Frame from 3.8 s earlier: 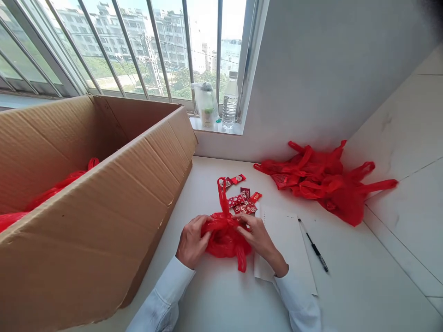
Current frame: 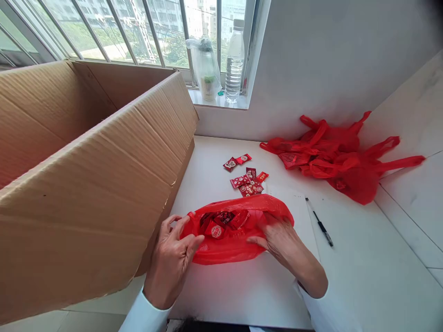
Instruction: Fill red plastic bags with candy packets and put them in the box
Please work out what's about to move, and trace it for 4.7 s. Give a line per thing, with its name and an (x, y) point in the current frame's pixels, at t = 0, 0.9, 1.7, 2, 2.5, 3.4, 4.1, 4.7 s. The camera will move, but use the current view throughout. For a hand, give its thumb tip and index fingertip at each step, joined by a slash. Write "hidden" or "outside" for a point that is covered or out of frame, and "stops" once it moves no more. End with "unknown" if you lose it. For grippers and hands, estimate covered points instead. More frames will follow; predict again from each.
red plastic bag with small candies: (232, 231) (230, 218) (225, 217) (225, 220) (225, 218) (227, 216) (234, 224) (236, 228)
left hand: (201, 235)/(198, 247) (206, 215)/(203, 196) (199, 226)/(199, 199) (198, 226)/(198, 199) (199, 225)/(196, 198) (199, 217)/(207, 210) (188, 243)/(193, 233) (198, 242)/(203, 226)

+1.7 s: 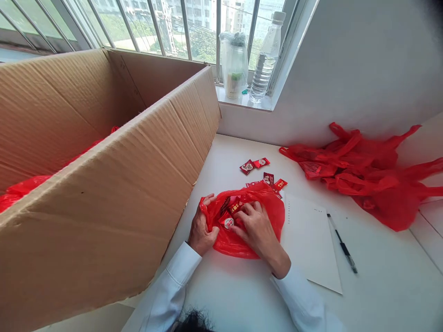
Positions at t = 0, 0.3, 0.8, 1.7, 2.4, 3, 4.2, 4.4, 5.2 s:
red plastic bag with small candies: (241, 221) (241, 225) (242, 223) (244, 221) (254, 233) (258, 238) (261, 241) (269, 247) (326, 239)
left hand: (213, 227)/(216, 199) (212, 227)/(214, 199) (213, 225)/(213, 198) (215, 218)/(224, 212) (208, 247)/(214, 238) (220, 249)/(227, 232) (223, 239)/(215, 213) (223, 237)/(220, 232) unknown
right hand: (235, 223)/(237, 219) (244, 227)/(241, 225) (252, 212)/(241, 202) (268, 222)/(258, 204) (303, 244)/(287, 216) (304, 242)/(294, 223) (321, 236)/(320, 244) (335, 229)/(336, 238) (316, 191)/(298, 176)

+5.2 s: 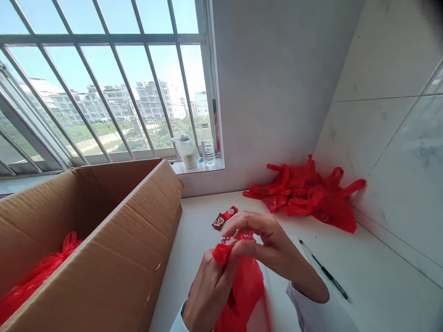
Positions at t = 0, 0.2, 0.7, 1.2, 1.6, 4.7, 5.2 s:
red plastic bag with small candies: (240, 288) (241, 283) (234, 278) (248, 280) (246, 289) hidden hidden
right hand: (228, 251)/(220, 242) (238, 242)/(229, 240) (248, 244)/(247, 244) (235, 246)/(220, 251) (238, 250)/(235, 256) (286, 206)/(291, 189) (266, 187)/(269, 183)

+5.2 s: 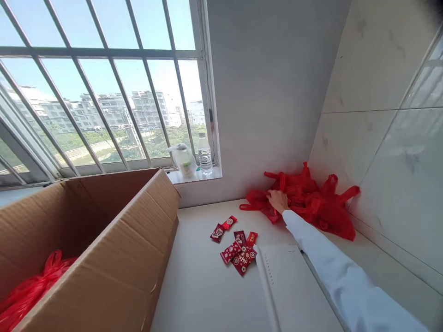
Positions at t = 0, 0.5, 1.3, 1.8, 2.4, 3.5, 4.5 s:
red plastic bag with large packet and candies: (264, 205) (230, 240) (214, 329) outside outside outside outside
right hand: (265, 196)/(267, 192) (246, 216)/(246, 224) (241, 308)/(237, 301) (247, 309)/(242, 316) (254, 286)/(257, 292) (243, 324)/(247, 330) (254, 295)/(261, 307)

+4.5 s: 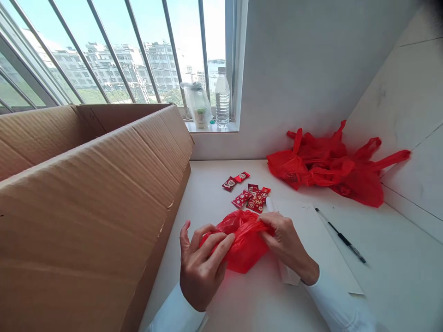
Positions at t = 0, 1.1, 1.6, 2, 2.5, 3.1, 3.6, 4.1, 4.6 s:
red plastic bag with large packet and candies: (241, 242) (223, 252) (237, 242) (248, 233) (238, 238) (238, 244) (236, 237) (238, 235) (237, 230)
left hand: (224, 244)/(234, 238) (196, 247)/(191, 238) (229, 245)/(225, 245) (221, 259)/(231, 263) (203, 249)/(207, 223) (208, 247)/(213, 217) (260, 280)/(272, 273) (245, 248)/(245, 227) (248, 253)/(247, 247)
right hand: (262, 226)/(267, 236) (249, 258)/(244, 260) (250, 256)/(249, 216) (263, 241)/(263, 200) (262, 260)/(257, 220) (248, 246)/(245, 226) (253, 252)/(251, 236) (262, 248)/(250, 234) (250, 252)/(248, 241)

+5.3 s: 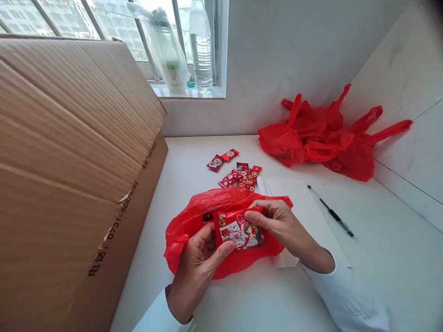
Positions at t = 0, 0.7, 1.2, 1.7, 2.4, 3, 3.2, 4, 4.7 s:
red plastic bag with large packet and candies: (225, 231) (225, 231) (227, 231) (224, 229) (215, 233) (213, 230) (215, 226) (215, 230) (209, 231)
large red cartoon-printed candy packet: (239, 230) (225, 220) (256, 201) (229, 240) (225, 245) (227, 250) (227, 250) (236, 237) (227, 242)
left hand: (234, 240)/(234, 228) (224, 236)/(217, 219) (202, 227)/(205, 206) (221, 240)/(231, 224) (222, 254)/(226, 227) (223, 270)/(230, 225) (223, 258)/(226, 222) (202, 229)/(210, 214) (206, 232)/(209, 212)
right hand: (245, 214)/(250, 227) (248, 227)/(250, 226) (280, 195)/(271, 189) (258, 209)/(248, 197) (251, 229)/(250, 224) (244, 233)/(240, 193) (249, 224)/(243, 189) (238, 253)/(241, 224) (234, 251)/(233, 221)

